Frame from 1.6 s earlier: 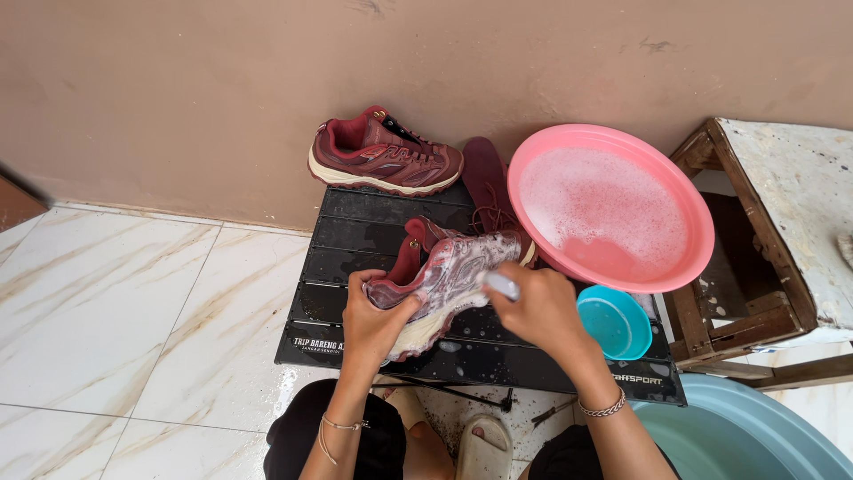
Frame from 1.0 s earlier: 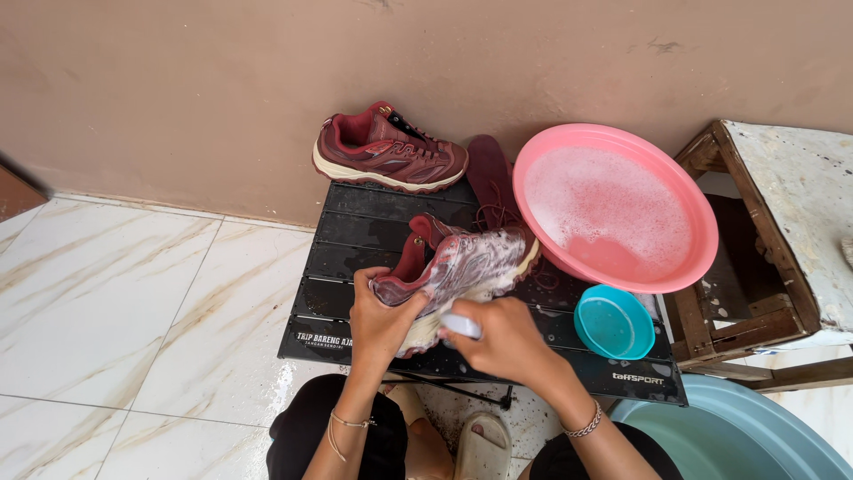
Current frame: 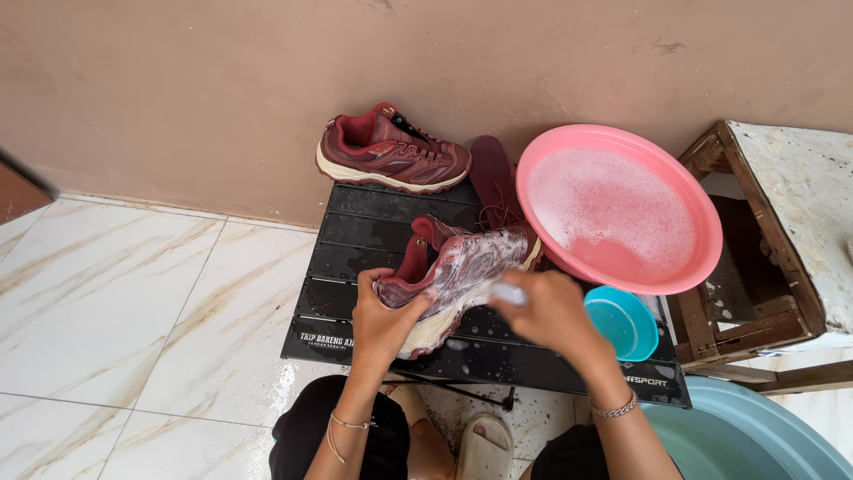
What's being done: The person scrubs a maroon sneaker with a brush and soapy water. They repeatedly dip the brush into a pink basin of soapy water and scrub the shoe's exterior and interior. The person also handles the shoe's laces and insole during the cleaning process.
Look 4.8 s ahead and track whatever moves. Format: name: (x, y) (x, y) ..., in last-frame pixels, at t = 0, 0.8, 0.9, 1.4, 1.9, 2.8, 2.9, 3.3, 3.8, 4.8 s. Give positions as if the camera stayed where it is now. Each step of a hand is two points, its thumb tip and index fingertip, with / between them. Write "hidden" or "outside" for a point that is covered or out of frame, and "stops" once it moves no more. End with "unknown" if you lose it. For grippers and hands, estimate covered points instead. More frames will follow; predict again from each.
pale blue scrub brush with white bristles: (504, 291) (481, 307) (521, 272) (531, 265) (519, 269) (448, 341) (453, 336) (458, 327) (492, 282) (555, 261)
left hand: (434, 296)/(394, 272) (433, 295)/(393, 271) (435, 296)/(394, 272) (439, 298)/(396, 273) (440, 300)/(397, 272) (433, 296)/(396, 276) (435, 297)/(398, 276) (439, 298)/(398, 271) (441, 309)/(402, 276) (437, 322)/(402, 260)
right hand: (493, 304)/(501, 298) (464, 320)/(469, 309) (508, 284)/(516, 274) (517, 273)/(528, 268) (508, 274)/(514, 270) (429, 357)/(456, 357) (436, 355)/(435, 345) (443, 336)/(449, 340) (473, 289)/(480, 290) (537, 265)/(547, 266)

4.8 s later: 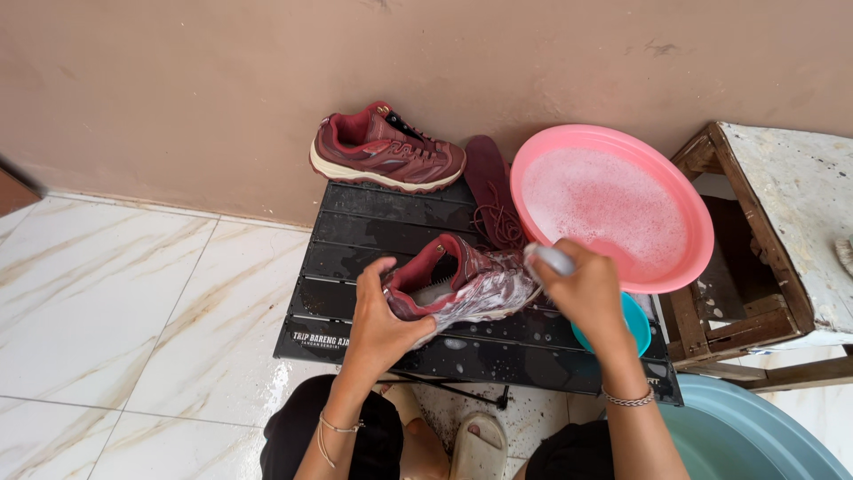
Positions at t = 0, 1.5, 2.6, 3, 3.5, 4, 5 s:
soapy maroon sneaker: (457, 287) (446, 288) (446, 287) (444, 289) (445, 292) (439, 293) (445, 299)
pale blue scrub brush with white bristles: (548, 260) (481, 298) (481, 288) (472, 293) (490, 275) (471, 284) (436, 273)
left hand: (429, 321)/(395, 259) (451, 303)/(452, 289) (444, 287)/(449, 284) (441, 294)/(447, 287) (458, 303)/(455, 295) (452, 309)/(449, 309) (402, 332)/(380, 256)
right hand: (530, 264)/(540, 265) (466, 313)/(482, 316) (466, 310)/(481, 324) (459, 316)/(475, 327) (473, 285)/(483, 296) (461, 305)/(471, 315) (432, 271)/(439, 273)

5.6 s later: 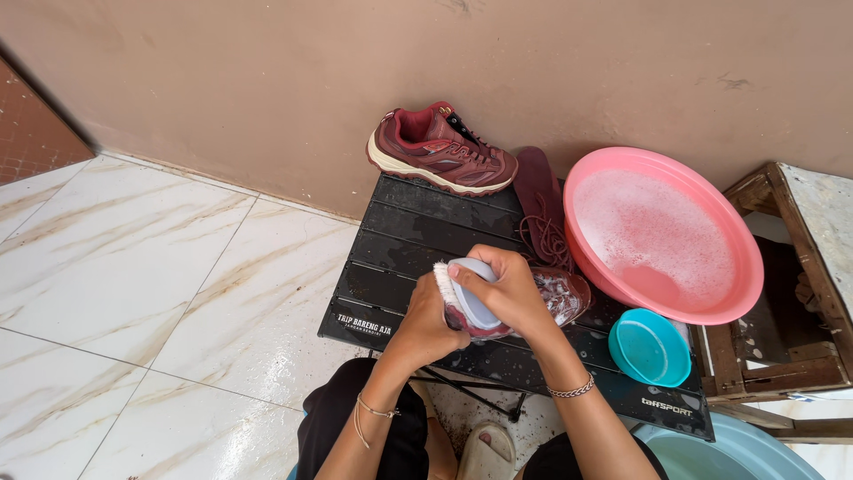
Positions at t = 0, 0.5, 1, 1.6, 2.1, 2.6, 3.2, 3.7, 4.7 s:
pale blue scrub brush with white bristles: (468, 289) (462, 276) (488, 264) (482, 259) (471, 276) (490, 274) (469, 306) (599, 263) (564, 287)
left hand: (465, 343)/(452, 275) (477, 338)/(449, 279) (480, 336)/(452, 278) (479, 333)/(453, 278) (479, 334)/(452, 281) (483, 340)/(456, 273) (468, 341)/(452, 271) (482, 310)/(484, 266) (507, 287)/(509, 291)
right hand: (451, 273)/(465, 287) (452, 276)/(468, 285) (476, 273)/(491, 273) (471, 270)/(481, 268) (460, 288)/(466, 286) (482, 285)/(490, 287) (464, 318)/(473, 324) (588, 259)/(594, 269) (542, 309)/(575, 316)

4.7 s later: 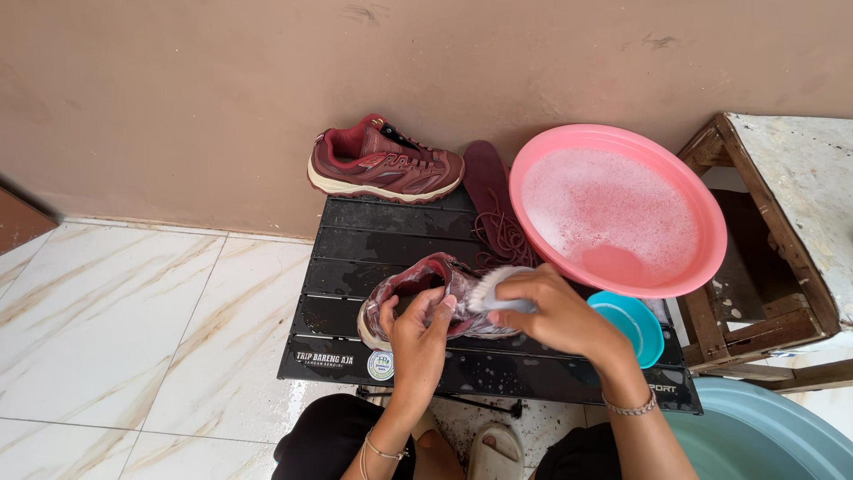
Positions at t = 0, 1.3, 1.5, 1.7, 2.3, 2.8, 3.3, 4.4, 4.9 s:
pale blue scrub brush with white bristles: (503, 292) (481, 286) (492, 290) (472, 306) (481, 291) (477, 306) (507, 269) (500, 305) (510, 296)
left hand: (450, 299)/(456, 301) (451, 314)/(451, 297) (452, 316)/(453, 296) (453, 320)/(453, 290) (449, 320)/(460, 295) (454, 326)/(453, 277) (465, 320)/(451, 274) (452, 339)/(443, 293) (448, 309)/(436, 281)
right hand: (483, 319)/(518, 321) (468, 298)/(484, 313) (479, 298)/(500, 310) (454, 318)/(478, 331) (461, 300)/(476, 307) (463, 312)/(485, 320) (496, 275)/(508, 289) (491, 310)/(508, 321) (499, 299)/(514, 305)

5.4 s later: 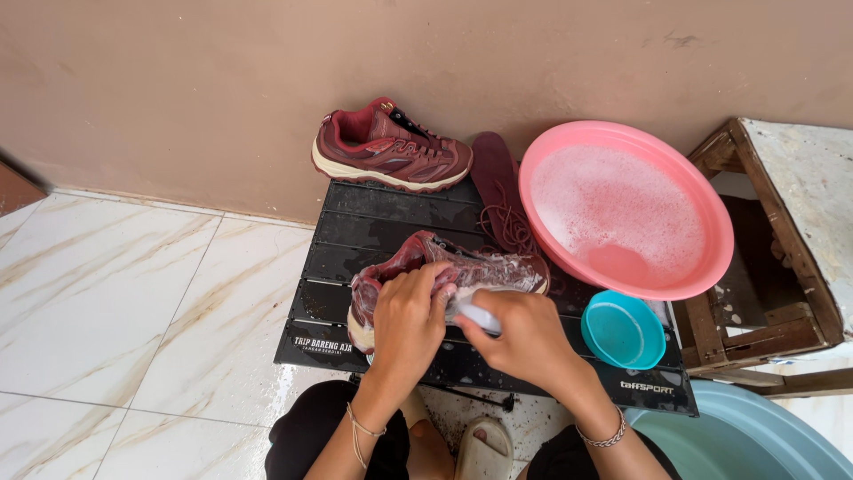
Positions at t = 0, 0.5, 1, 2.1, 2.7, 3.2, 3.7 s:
pale blue scrub brush with white bristles: (475, 311) (493, 296) (498, 282) (613, 227) (529, 276) (514, 280) (530, 295)
left hand: (456, 287)/(448, 267) (454, 287)/(453, 269) (453, 289)/(454, 272) (455, 323)/(456, 306) (451, 317)/(448, 315) stops
right hand: (461, 321)/(474, 323) (483, 307)/(495, 302) (486, 295)/(499, 293) (603, 223)/(615, 234) (515, 270)/(535, 276) (496, 280)/(517, 283) (506, 280)/(528, 290)

